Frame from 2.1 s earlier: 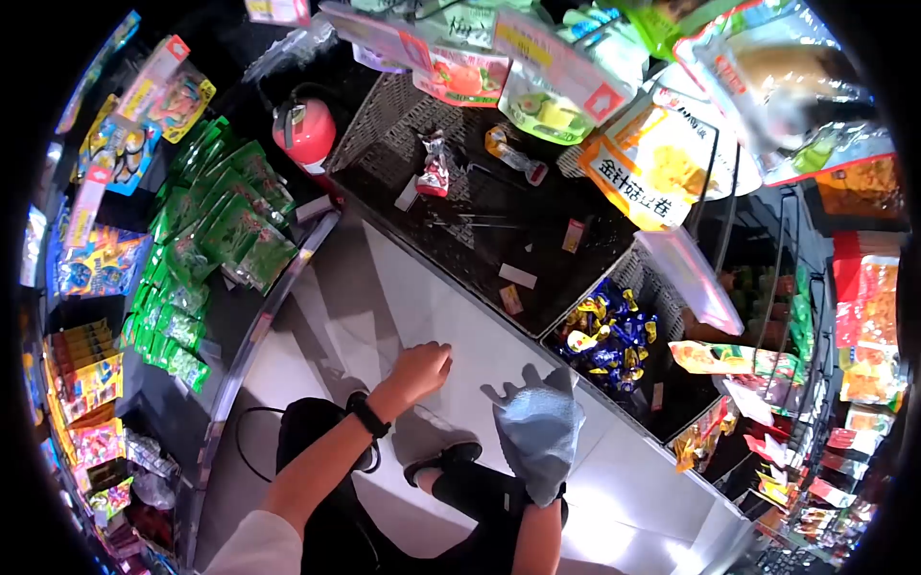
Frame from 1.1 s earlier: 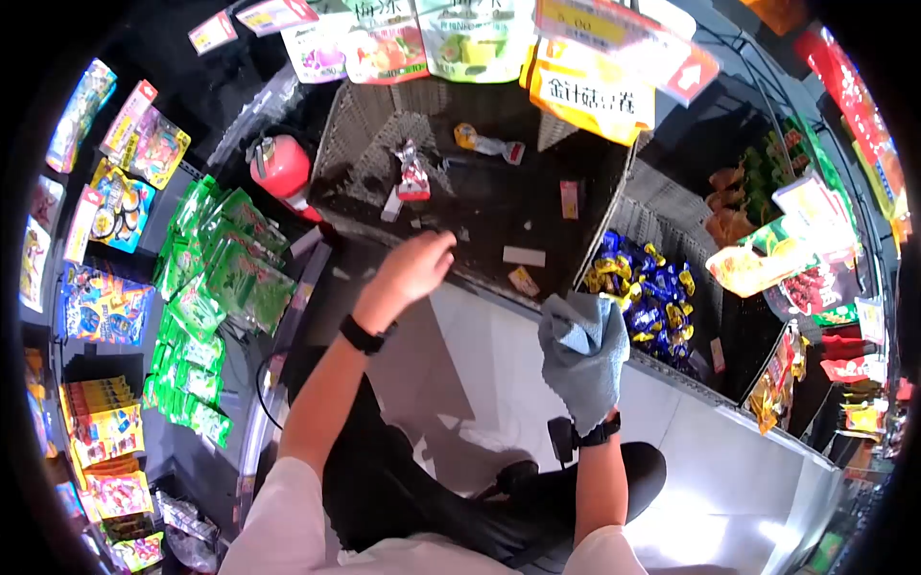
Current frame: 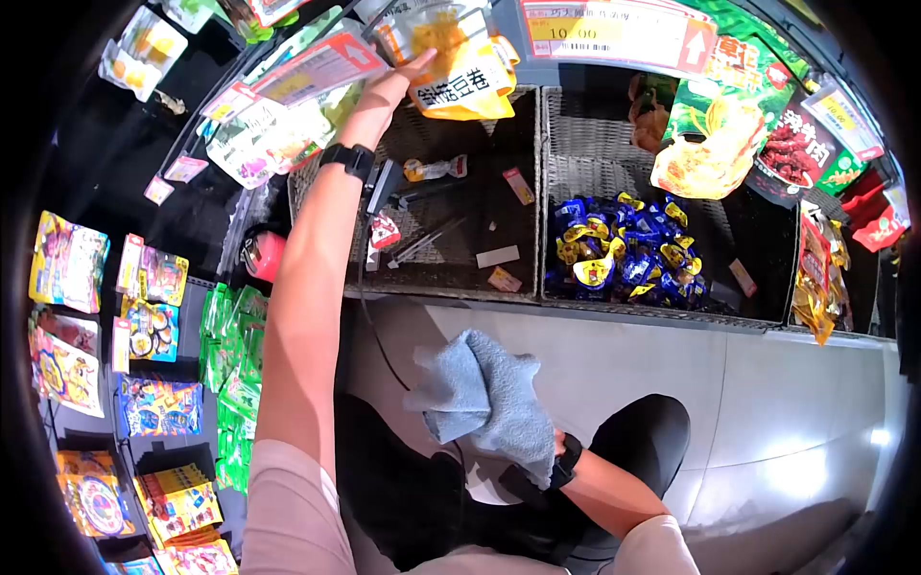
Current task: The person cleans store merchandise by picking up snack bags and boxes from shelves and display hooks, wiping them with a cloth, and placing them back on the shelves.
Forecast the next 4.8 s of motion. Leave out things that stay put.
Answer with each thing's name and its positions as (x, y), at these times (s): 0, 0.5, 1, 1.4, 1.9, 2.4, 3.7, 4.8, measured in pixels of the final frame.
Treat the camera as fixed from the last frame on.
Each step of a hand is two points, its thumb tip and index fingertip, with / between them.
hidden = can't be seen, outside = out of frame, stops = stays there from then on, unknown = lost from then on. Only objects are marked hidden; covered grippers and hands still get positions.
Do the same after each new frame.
blue-grey cleaning cloth: (486, 398) (482, 383) (486, 381) (483, 382) (487, 360) (552, 329) (536, 268) (429, 305)
orange and white mushroom tofu roll pouch: (453, 55) (446, 58) (459, 48) (469, 57) (419, 116) (406, 167) (456, 249) (446, 222)
left hand: (439, 54)/(393, 40) (414, 76)/(383, 90) (440, 91)/(441, 95) (466, 98)/(470, 86) (377, 176)/(396, 145) (350, 252)/(369, 222) (439, 308)/(436, 283) (418, 309)/(424, 297)
right hand: (454, 412)/(457, 359) (443, 388)/(444, 341) (456, 372)/(455, 348) (455, 365)/(455, 333) (451, 353)/(458, 311) (518, 301)/(533, 251) (511, 267)/(512, 245) (433, 348)/(415, 320)

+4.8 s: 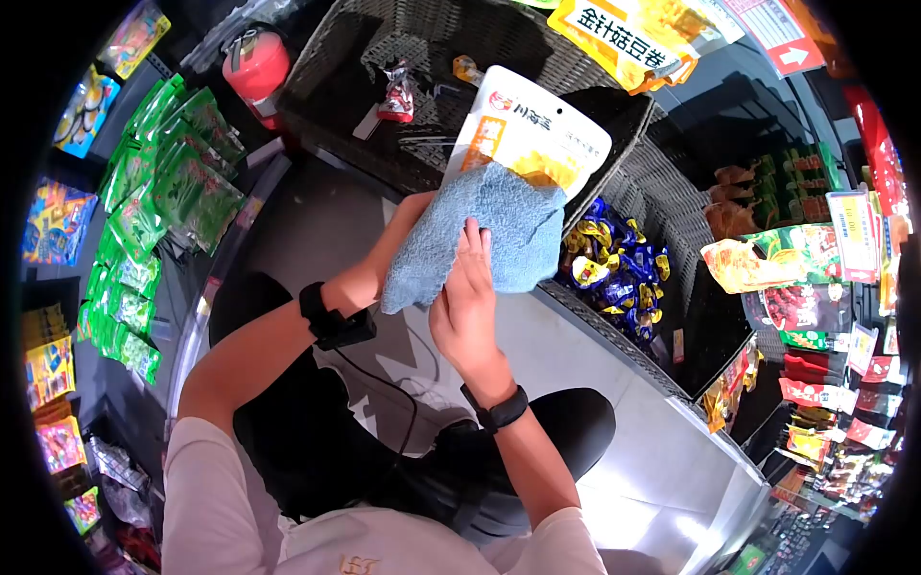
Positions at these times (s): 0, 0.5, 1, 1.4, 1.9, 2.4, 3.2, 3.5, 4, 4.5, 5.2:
blue-grey cleaning cloth: (482, 230) (493, 229) (595, 254) (481, 310) (478, 356) (537, 306) (579, 263) (583, 263) (591, 267) stops
orange and white mushroom tofu roll pouch: (530, 151) (524, 156) (517, 200) (482, 188) (506, 217) (505, 219) (584, 56) (584, 58) (588, 61) (588, 70) (603, 63)
left hand: (465, 226)/(471, 215) (460, 248)/(470, 225) (456, 211)/(464, 211) (442, 181)/(447, 194) (451, 204)/(452, 209) (433, 202)/(438, 194) (529, 48)/(533, 57) (531, 46)/(529, 58) (535, 56)/(522, 54) (530, 67)/(511, 67) (540, 58)/(522, 64)
right hand: (455, 280)/(456, 237) (457, 281)/(453, 239) (595, 244)/(571, 221) (510, 257)/(473, 231) (519, 261)/(488, 243) (591, 261)/(562, 227) (618, 254)/(601, 216) (620, 254)/(606, 214) (624, 258)/(611, 224) stops

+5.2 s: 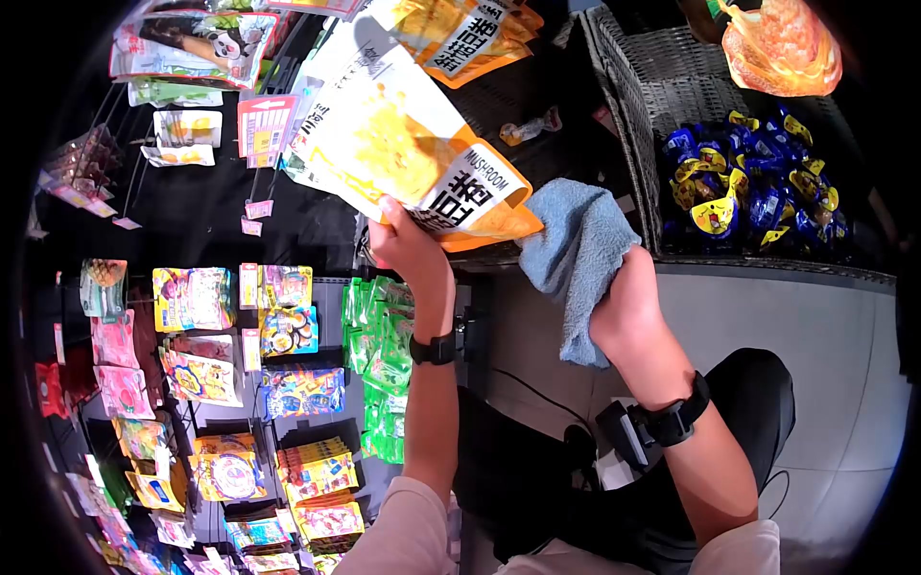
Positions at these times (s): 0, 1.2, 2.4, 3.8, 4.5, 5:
blue-grey cleaning cloth: (578, 256) (562, 258) (541, 317) hidden hidden hidden
orange and white mushroom tofu roll pouch: (403, 147) (436, 59) (448, 32) stops
red-edged panda bamboo shoot pouch: (190, 49) (190, 49) (190, 49) (190, 49) (168, 11) hidden
left hand: (382, 198)/(402, 190) (417, 100)/(429, 97) (430, 464)/(468, 452) (251, 65)/(258, 69) (175, 20)/(201, 18) unknown
right hand: (601, 215)/(563, 196) (595, 223)/(556, 205) (567, 281)/(528, 273) unknown

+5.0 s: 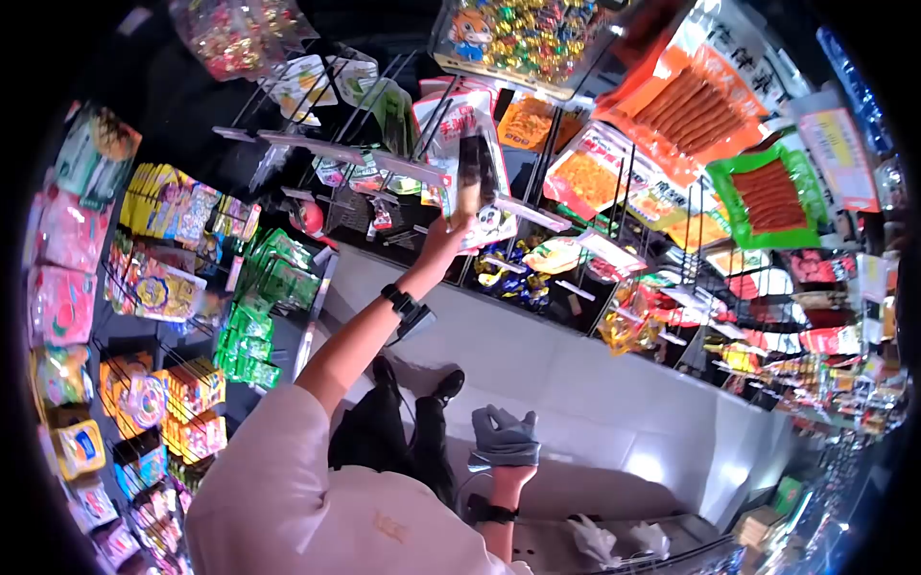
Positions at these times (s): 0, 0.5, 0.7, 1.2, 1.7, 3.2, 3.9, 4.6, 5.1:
blue-grey cleaning cloth: (505, 437) (555, 466) (575, 473) (590, 484) (590, 480) (605, 542) (605, 534) (567, 511) (413, 482)
red-edged panda bamboo shoot pouch: (468, 170) (479, 181) (465, 211) (425, 321) (466, 466) (686, 449) (593, 479) (544, 451) (325, 396)
left hand: (473, 218)/(472, 218) (483, 222)/(489, 222) (464, 250)/(474, 248) (426, 370)/(434, 351) (446, 496)/(461, 458) (535, 530)/(550, 509) (516, 527)/(531, 491) (467, 509)/(485, 493) (344, 490)/(346, 449)
right hand: (512, 426)/(505, 414) (539, 452)/(539, 449) (566, 462)/(569, 448) (625, 478)/(611, 460) (637, 491)/(629, 463) (537, 570)/(564, 560) (561, 559)/(592, 532) (516, 522)/(538, 507) (392, 474)/(385, 451)

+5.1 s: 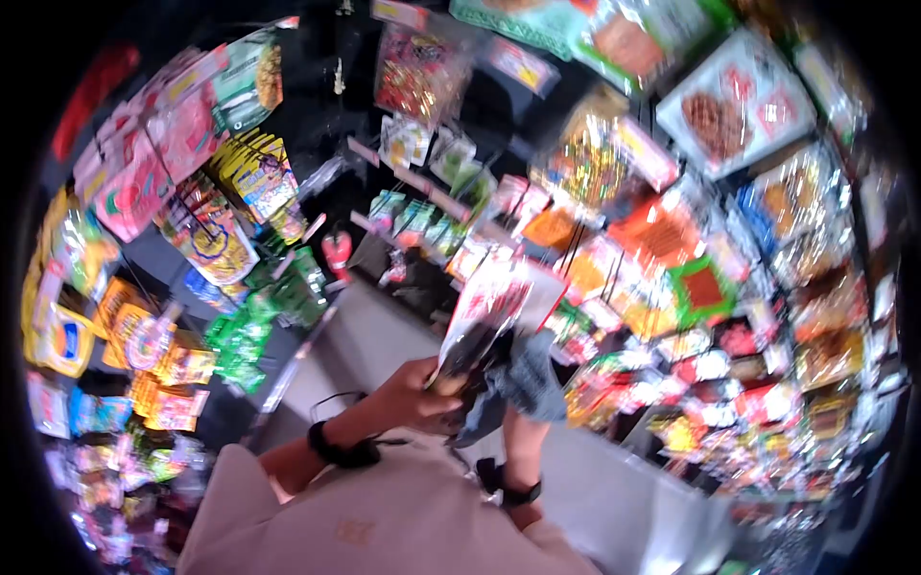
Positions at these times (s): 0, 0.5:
blue-grey cleaning cloth: (527, 377) (410, 343)
red-edged panda bamboo shoot pouch: (494, 319) (394, 279)
left hand: (455, 403)/(460, 376) (385, 363)/(381, 333)
right hand: (509, 378)/(518, 354) (396, 370)/(405, 345)

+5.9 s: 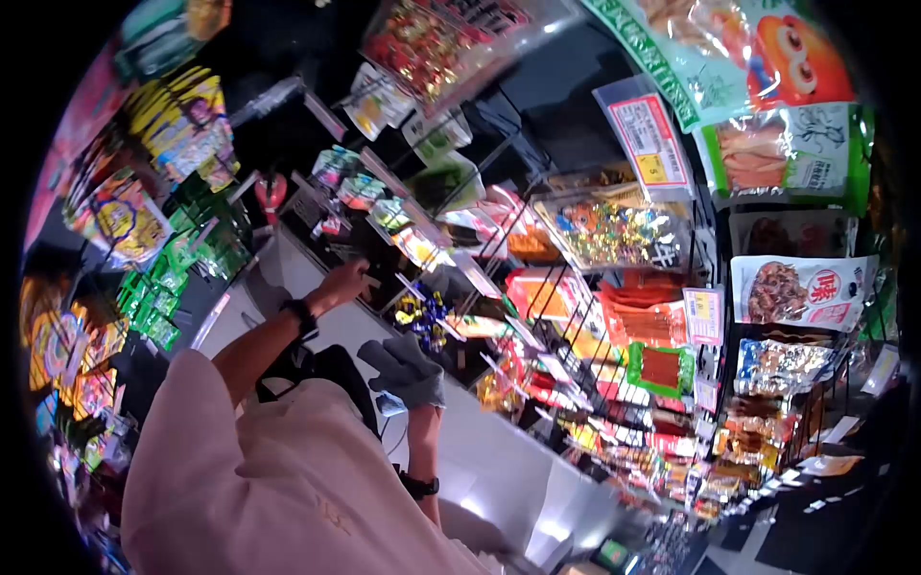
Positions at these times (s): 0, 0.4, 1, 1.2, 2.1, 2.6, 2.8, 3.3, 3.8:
blue-grey cleaning cloth: hidden (335, 366) (287, 420) (280, 404) (304, 467) (458, 385) (486, 378) (470, 352) (416, 351)
left hand: (369, 277)/(366, 268) (333, 418)/(320, 400) (292, 465)/(288, 460) (266, 477)/(262, 469) (259, 468)/(258, 456) (435, 39)/(402, 6) (435, 11)/outside (368, 27)/(350, 10) unknown

